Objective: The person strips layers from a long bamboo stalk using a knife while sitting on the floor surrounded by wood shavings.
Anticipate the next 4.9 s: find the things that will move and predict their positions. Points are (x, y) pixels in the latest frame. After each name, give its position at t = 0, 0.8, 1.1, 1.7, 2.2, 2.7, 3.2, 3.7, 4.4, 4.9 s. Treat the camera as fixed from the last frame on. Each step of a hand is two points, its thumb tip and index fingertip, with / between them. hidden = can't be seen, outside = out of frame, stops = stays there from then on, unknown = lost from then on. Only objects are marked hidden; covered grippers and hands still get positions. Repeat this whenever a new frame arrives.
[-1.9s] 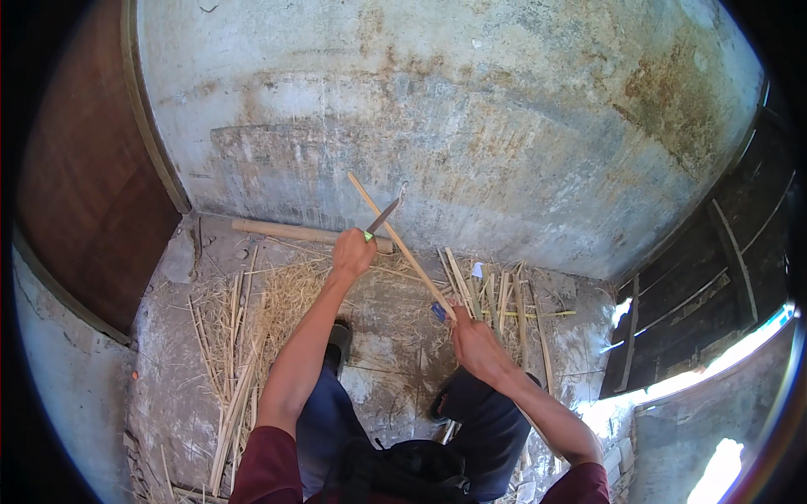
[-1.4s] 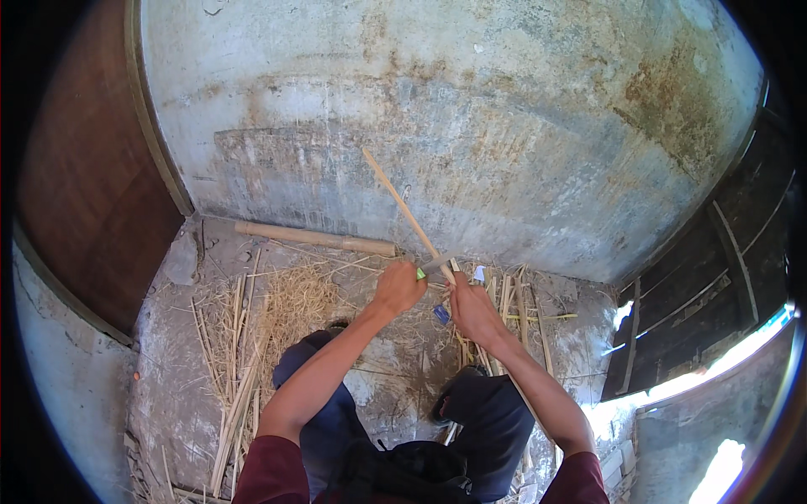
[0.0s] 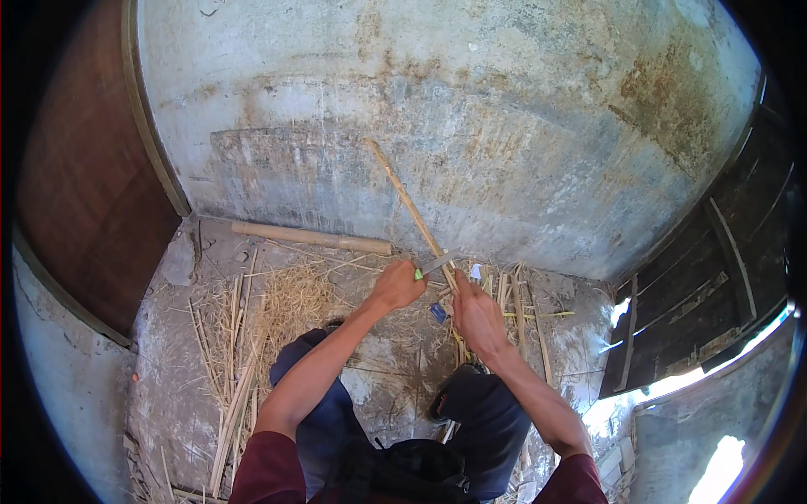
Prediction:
green-handled knife: (429, 267) (407, 241) (407, 245) (402, 241) (391, 234) (362, 224) (438, 274) (440, 269) (404, 242) (409, 249)
long bamboo strip: (443, 260) (442, 277) (441, 280) (450, 296) (460, 332) (475, 323) (461, 279) (459, 277) (452, 306) (458, 307)
left hand: (425, 278)/(410, 283) (400, 256)/(389, 260) (402, 257)/(388, 262) (398, 254)/(385, 259) (386, 245)/(373, 251) (363, 237)/(354, 245) (430, 283)/(418, 286) (430, 274)/(416, 280) (401, 250)/(389, 258) (407, 257)/(393, 264)
right hand: (458, 297)/(461, 270) (461, 319)/(463, 291) (460, 322)/(463, 295) (472, 344)/(473, 315) (484, 377)/(487, 349) (501, 373)/(503, 347) (473, 302)/(469, 302) (467, 298)/(464, 288) (463, 335)/(463, 321) (472, 340)/(471, 324)

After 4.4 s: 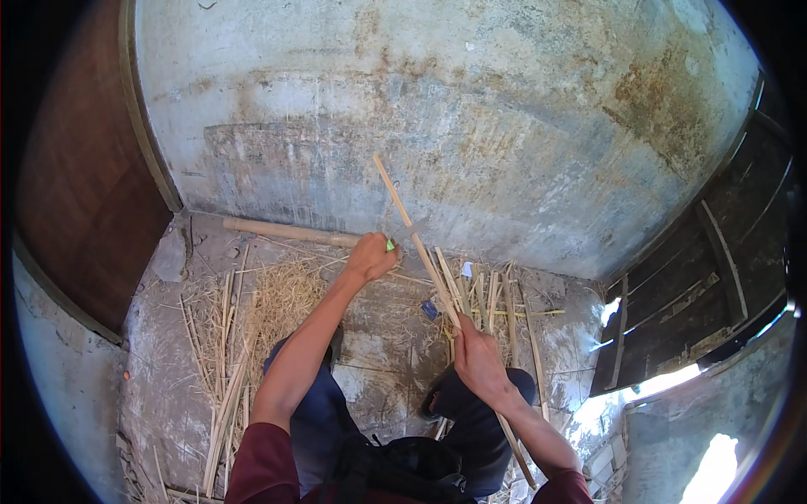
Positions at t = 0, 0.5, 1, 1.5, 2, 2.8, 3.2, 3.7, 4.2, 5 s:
green-handled knife: (398, 239) (404, 247) (427, 272) (428, 274) (434, 279) (443, 278) (428, 260) (439, 281) (442, 283) (399, 236)
long bamboo strip: (448, 302) (453, 304) (455, 280) (451, 279) (452, 278) (459, 280) (459, 292) (461, 294) (460, 290) (450, 332)
left hand: (396, 247)/(383, 255) (402, 254)/(387, 261) (426, 279)/(409, 288) (428, 282)/(409, 289) (430, 288)/(412, 293) (428, 285)/(420, 284) (417, 270)/(407, 271) (428, 289)/(416, 291) (426, 292)/(416, 290) (396, 252)/(384, 253)
right hand: (458, 332)/(458, 318) (467, 337)/(466, 321) (466, 309)/(466, 295) (462, 305)/(461, 291) (462, 304)/(461, 286) (468, 308)/(468, 293) (467, 323)/(471, 307) (471, 322)/(471, 306) (469, 320)/(471, 303) (467, 365)/(471, 346)

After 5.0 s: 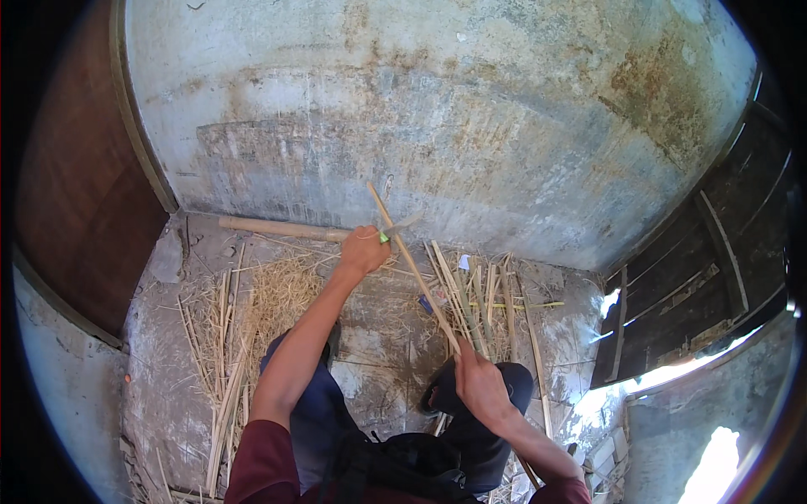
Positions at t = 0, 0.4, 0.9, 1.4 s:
green-handled knife: (392, 231) (330, 236) (385, 218) (411, 229)
long bamboo strip: (445, 328) (473, 340) (497, 235) (427, 216)
left hand: (389, 246)/(378, 248) (326, 250)/(317, 252) (389, 240)/(384, 254) (438, 271)/(430, 239)
right hand: (462, 361)/(466, 341) (498, 390)/(498, 369) (509, 269)/(515, 246) (424, 243)/(428, 230)

